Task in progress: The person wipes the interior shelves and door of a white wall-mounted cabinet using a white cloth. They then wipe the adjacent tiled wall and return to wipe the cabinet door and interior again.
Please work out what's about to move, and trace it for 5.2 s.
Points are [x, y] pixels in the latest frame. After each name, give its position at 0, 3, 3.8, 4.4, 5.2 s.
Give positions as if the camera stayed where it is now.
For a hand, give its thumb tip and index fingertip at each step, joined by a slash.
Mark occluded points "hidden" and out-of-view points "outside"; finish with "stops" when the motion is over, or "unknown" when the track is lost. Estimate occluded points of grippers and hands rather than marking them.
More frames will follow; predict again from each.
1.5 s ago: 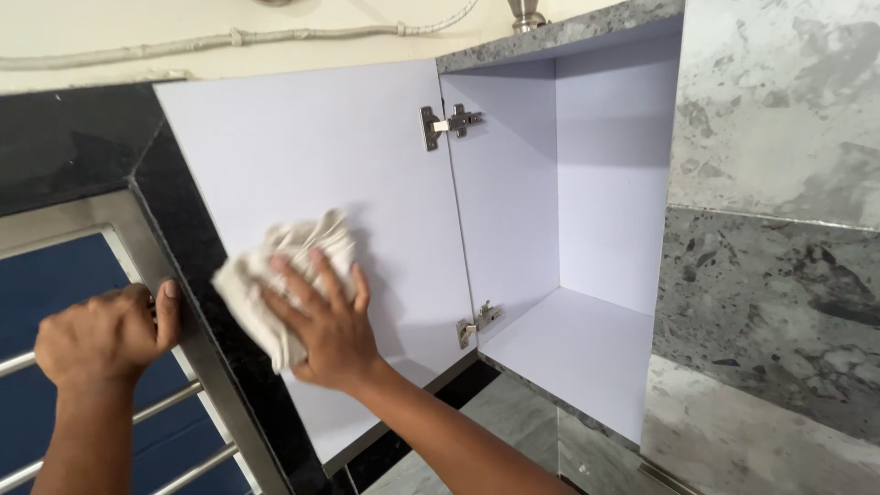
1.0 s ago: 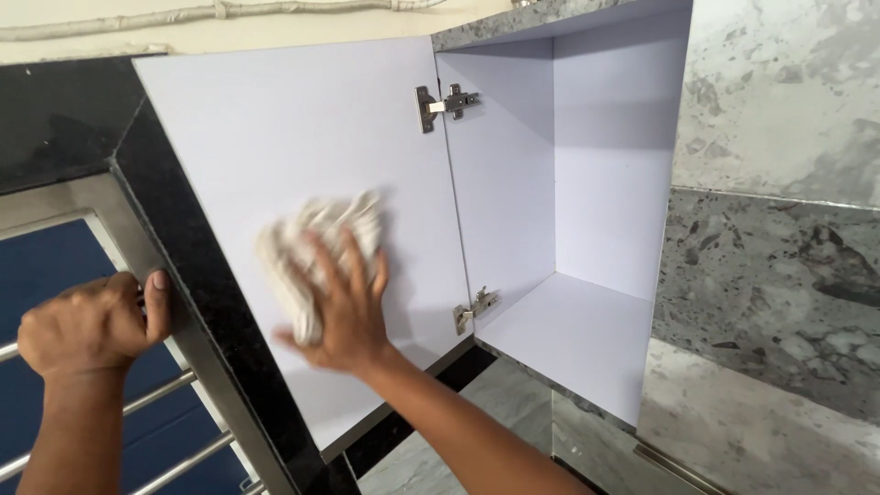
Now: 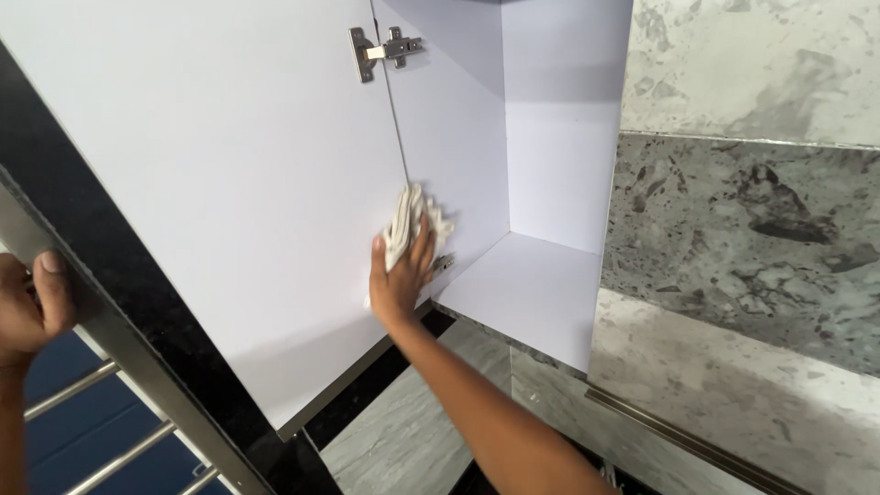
white cloth: [414, 226] [475, 288] [490, 273] [494, 269] [497, 256]
left hand: [57, 256]/[66, 294] [294, 285]/[284, 271] [458, 288]/[464, 273] [463, 287]/[475, 258] [466, 258]/[469, 246]
right hand: [375, 239]/[424, 217] [455, 316]/[457, 289] [473, 298]/[480, 281] [471, 295]/[486, 278] [473, 272]/[486, 260]

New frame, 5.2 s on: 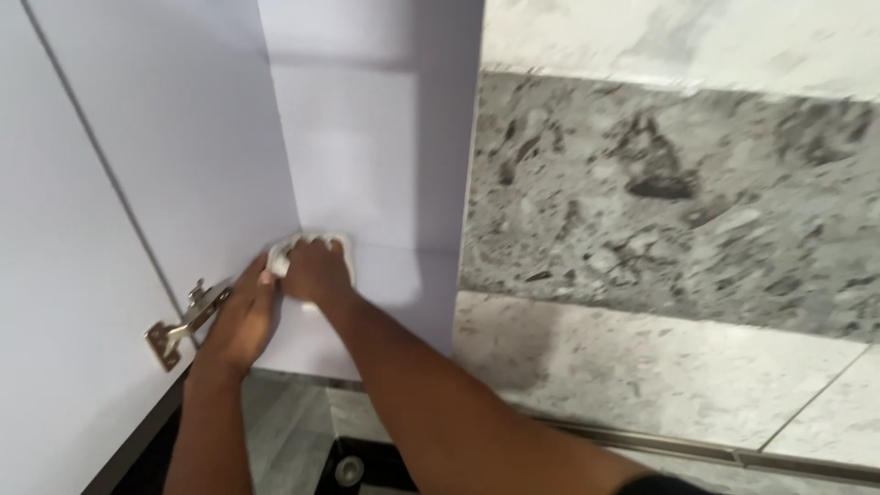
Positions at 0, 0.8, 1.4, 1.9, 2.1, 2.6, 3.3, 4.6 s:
white cloth: [308, 254] [329, 307] [342, 301] [342, 301] [342, 301] [342, 301] [326, 290] outside
left hand: [263, 270]/[265, 251] [286, 307]/[300, 290] [302, 291]/[282, 264] [306, 296]/[283, 279] [307, 294]/[282, 279] [309, 312]/[280, 274] outside unknown
right hand: [279, 281]/[293, 261] [318, 372]/[356, 349] [391, 372]/[400, 365] [389, 381]/[402, 377] [377, 383]/[375, 372] [362, 388]/[382, 377] [267, 342]/[287, 265] outside

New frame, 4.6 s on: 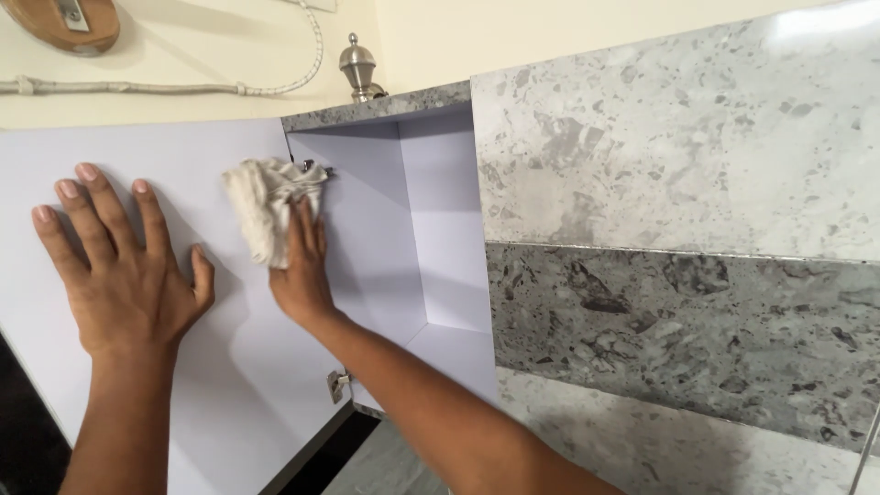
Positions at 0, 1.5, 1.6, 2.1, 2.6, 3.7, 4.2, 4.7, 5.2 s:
white cloth: [272, 206] [289, 149] [292, 147] [342, 141] [377, 136] [419, 245] [373, 228] [360, 258] [372, 261]
left hand: [196, 246]/[140, 178] [196, 236]/[137, 173] [195, 238]/[129, 175] [183, 246]/[112, 182] [153, 281]/[139, 256] [217, 248]/[222, 218] [251, 267]/[252, 204] [258, 280]/[270, 223] [256, 282]/[271, 222]
right hand: [272, 267]/[284, 202] [299, 201]/[303, 158] [304, 195]/[307, 154] [350, 151]/[354, 129] [385, 148]/[387, 129] [417, 259]/[422, 237] [358, 247]/[377, 217] [350, 271]/[356, 241] [357, 284]/[367, 254]

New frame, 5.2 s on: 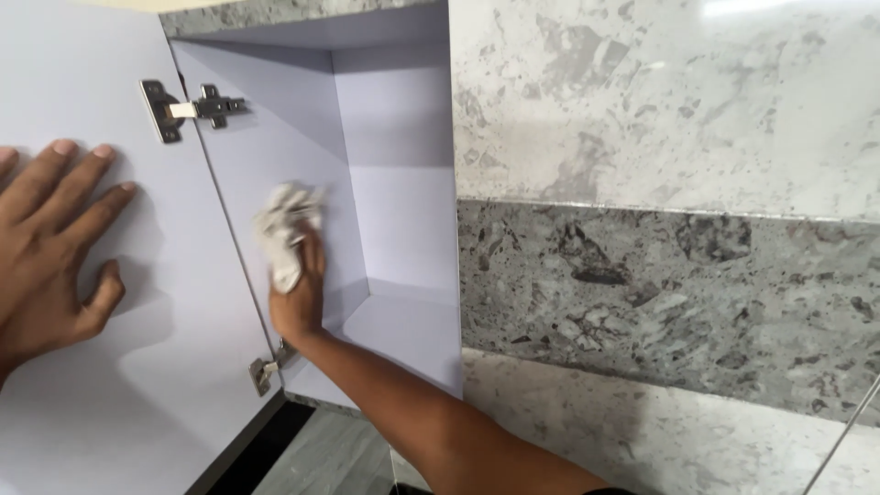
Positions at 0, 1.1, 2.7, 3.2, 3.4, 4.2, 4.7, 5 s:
white cloth: [287, 231] [343, 303] [352, 333] [492, 232] [454, 258] [375, 172] [372, 202] [417, 238]
left hand: [103, 269]/[120, 182] [105, 274]/[102, 199] [104, 263]/[103, 226] [384, 340]/[384, 327] [392, 350]/[385, 340] [398, 355]/[382, 343] [396, 357]/[376, 341] [396, 361]/[383, 345]
right hand: [271, 259]/[282, 223] [327, 346]/[333, 326] [385, 381]/[371, 330] [492, 287]/[510, 212] [481, 316]/[471, 236] [429, 200]/[397, 162] [409, 223]/[381, 191] [454, 252]/[423, 226]

